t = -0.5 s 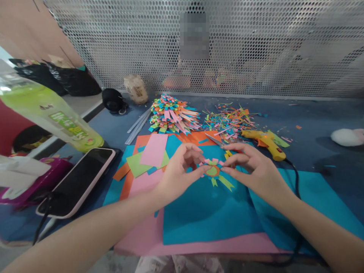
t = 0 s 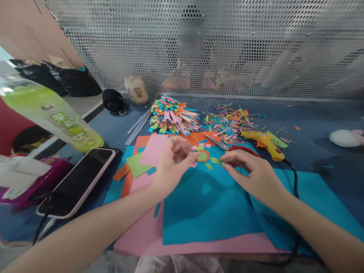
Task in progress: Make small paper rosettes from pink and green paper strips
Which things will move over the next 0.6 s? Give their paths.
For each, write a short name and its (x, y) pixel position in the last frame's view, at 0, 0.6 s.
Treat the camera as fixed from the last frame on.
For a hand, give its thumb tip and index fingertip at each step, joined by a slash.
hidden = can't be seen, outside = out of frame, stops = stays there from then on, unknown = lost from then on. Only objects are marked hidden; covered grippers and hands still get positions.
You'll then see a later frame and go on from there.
small pink and green paper rosette: (202, 156) (214, 170)
left hand: (199, 153)/(187, 146) (211, 167)/(200, 157)
right hand: (225, 165)/(222, 161) (215, 177)/(217, 173)

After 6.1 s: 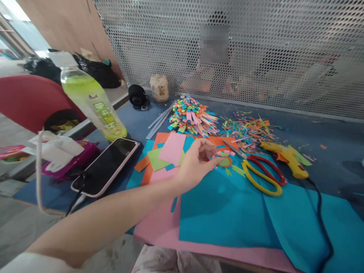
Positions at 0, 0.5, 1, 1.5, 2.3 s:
small pink and green paper rosette: (224, 161) (221, 158) (222, 159) (221, 156) (213, 147)
left hand: (224, 158)/(213, 150) (221, 153)/(208, 147) (224, 154)/(210, 149) (221, 152)/(209, 146) (211, 144)/(204, 140)

